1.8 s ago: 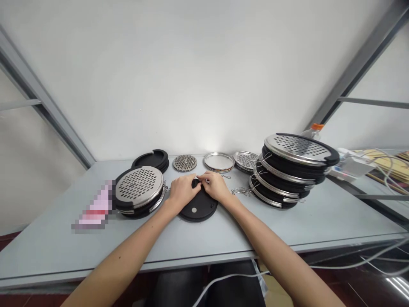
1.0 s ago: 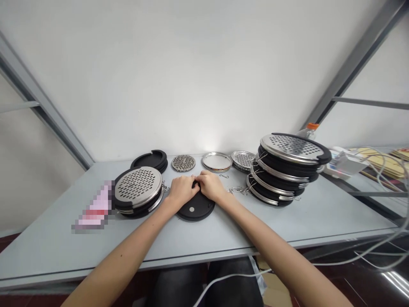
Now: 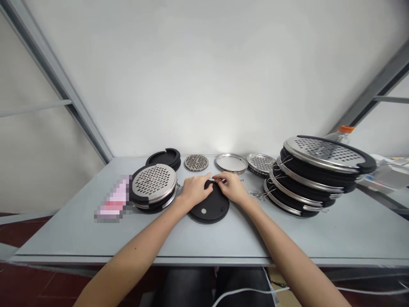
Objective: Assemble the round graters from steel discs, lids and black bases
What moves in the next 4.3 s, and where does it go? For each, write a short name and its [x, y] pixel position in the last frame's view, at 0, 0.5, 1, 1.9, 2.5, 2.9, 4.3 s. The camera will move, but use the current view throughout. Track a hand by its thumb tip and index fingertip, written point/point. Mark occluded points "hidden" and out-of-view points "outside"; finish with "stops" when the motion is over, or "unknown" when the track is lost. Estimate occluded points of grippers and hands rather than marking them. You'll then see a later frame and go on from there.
round grater with black base: [208, 202] [210, 198] [209, 197] [208, 191] [207, 192] [206, 193] [210, 183]
left hand: [211, 184]/[211, 174] [217, 211]/[215, 181] [218, 222]/[221, 189] [219, 211]/[216, 179] [218, 213]/[217, 181] [215, 215]/[216, 185] [212, 190]/[215, 178]
right hand: [218, 180]/[211, 178] [221, 175]/[215, 173] [221, 174]/[219, 169] [217, 175]/[215, 172] [217, 177]/[215, 173] [221, 174]/[218, 171] [219, 181]/[213, 170]

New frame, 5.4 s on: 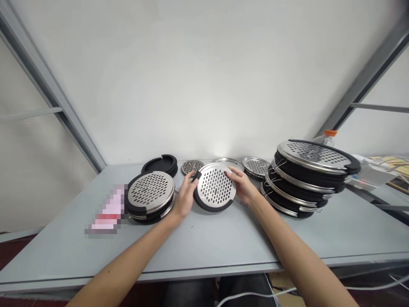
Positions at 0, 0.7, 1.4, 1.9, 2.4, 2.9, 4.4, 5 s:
round grater with black base: [214, 187] [211, 193] [206, 194] [204, 194] [204, 185] [201, 185] [204, 186] [208, 189]
left hand: [196, 180]/[197, 171] [217, 224]/[217, 183] [216, 210]/[215, 187] [216, 208]/[213, 188] [197, 182]/[203, 180] [197, 179]/[200, 180] [193, 179]/[194, 173] [190, 175]/[195, 181]
right hand: [226, 173]/[221, 167] [219, 176]/[213, 174] [218, 178]/[216, 176] [219, 177]/[216, 176] [215, 184]/[211, 175] [213, 184]/[210, 176] [224, 186]/[214, 172] [233, 174]/[234, 173]

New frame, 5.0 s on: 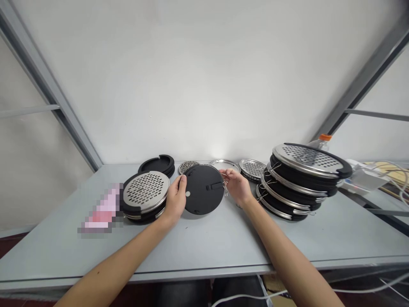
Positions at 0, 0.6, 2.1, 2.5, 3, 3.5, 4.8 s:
round grater with black base: [204, 189] [205, 192] [210, 190] [217, 180] [204, 176] [197, 178] [140, 187]
left hand: [185, 176]/[191, 182] [190, 178]/[192, 188] [205, 192]/[202, 173] [215, 209]/[212, 187] [191, 184]/[200, 183] [192, 184]/[197, 178] [156, 204]/[157, 179]
right hand: [229, 175]/[230, 174] [226, 171]/[227, 170] [224, 171]/[217, 171] [233, 166]/[222, 167] [221, 172]/[216, 178] [217, 178]/[212, 187] [217, 173]/[207, 185]

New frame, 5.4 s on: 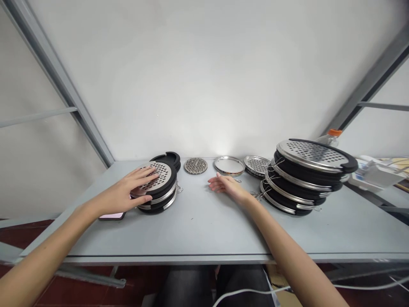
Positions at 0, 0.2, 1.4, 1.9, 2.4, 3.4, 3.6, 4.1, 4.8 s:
left hand: [150, 196]/[158, 174] [154, 197]/[160, 176] [159, 200]/[160, 173] [214, 196]/[216, 187] [209, 196]/[210, 186] [206, 193]/[205, 183] stops
right hand: [216, 173]/[209, 182] [215, 174]/[209, 183] [223, 168]/[210, 183] [227, 165]/[217, 175] [214, 183]/[212, 184] [211, 192]/[210, 179] [211, 192]/[210, 178] [212, 191]/[209, 178] [213, 187]/[211, 178]

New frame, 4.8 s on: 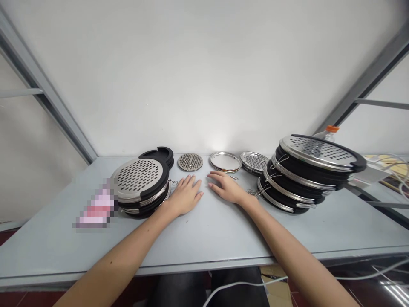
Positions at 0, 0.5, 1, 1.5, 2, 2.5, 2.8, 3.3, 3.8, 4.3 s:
plain steel lid: [225, 160] [225, 160] [226, 161] [224, 162] [213, 170] [214, 191] [211, 191] [209, 190] stops
left hand: [202, 193]/[201, 182] [202, 193]/[201, 183] [202, 193]/[201, 183] [202, 193]/[201, 181] [206, 181]/[201, 160] [216, 207]/[214, 204] [210, 207]/[210, 204] [209, 195]/[206, 179] [204, 185]/[195, 172] [202, 182]/[193, 172]
right hand: [210, 185]/[207, 176] [219, 177]/[218, 167] [224, 171]/[220, 170] [230, 164]/[227, 161] [229, 167]/[228, 160] [227, 165]/[220, 168] [221, 169]/[217, 170] [215, 177]/[213, 174] [212, 180]/[209, 176] [212, 180]/[208, 177]

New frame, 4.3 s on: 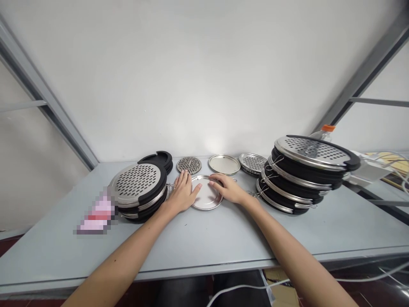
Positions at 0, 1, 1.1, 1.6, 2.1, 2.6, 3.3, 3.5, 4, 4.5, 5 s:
perforated steel grating disc: [189, 165] [189, 165] [189, 165] [189, 165] [189, 165] [186, 164] [200, 172] [203, 172] [207, 171] [205, 173] [203, 176]
left hand: [200, 185]/[192, 174] [201, 186]/[190, 174] [201, 185]/[190, 174] [200, 185]/[191, 176] [200, 185]/[190, 174] [198, 180]/[186, 166] [213, 193]/[206, 174] [213, 195]/[209, 176] [211, 194]/[212, 177] [202, 186]/[205, 179] [197, 183]/[201, 182]
right hand: [210, 182]/[206, 179] [208, 188]/[210, 171] [208, 187]/[210, 171] [209, 186]/[210, 171] [210, 184]/[210, 169] [210, 183]/[211, 169] [217, 177]/[215, 166] [220, 174]/[219, 161] [222, 171]/[219, 166] [220, 172]/[217, 167] [218, 174]/[215, 169]

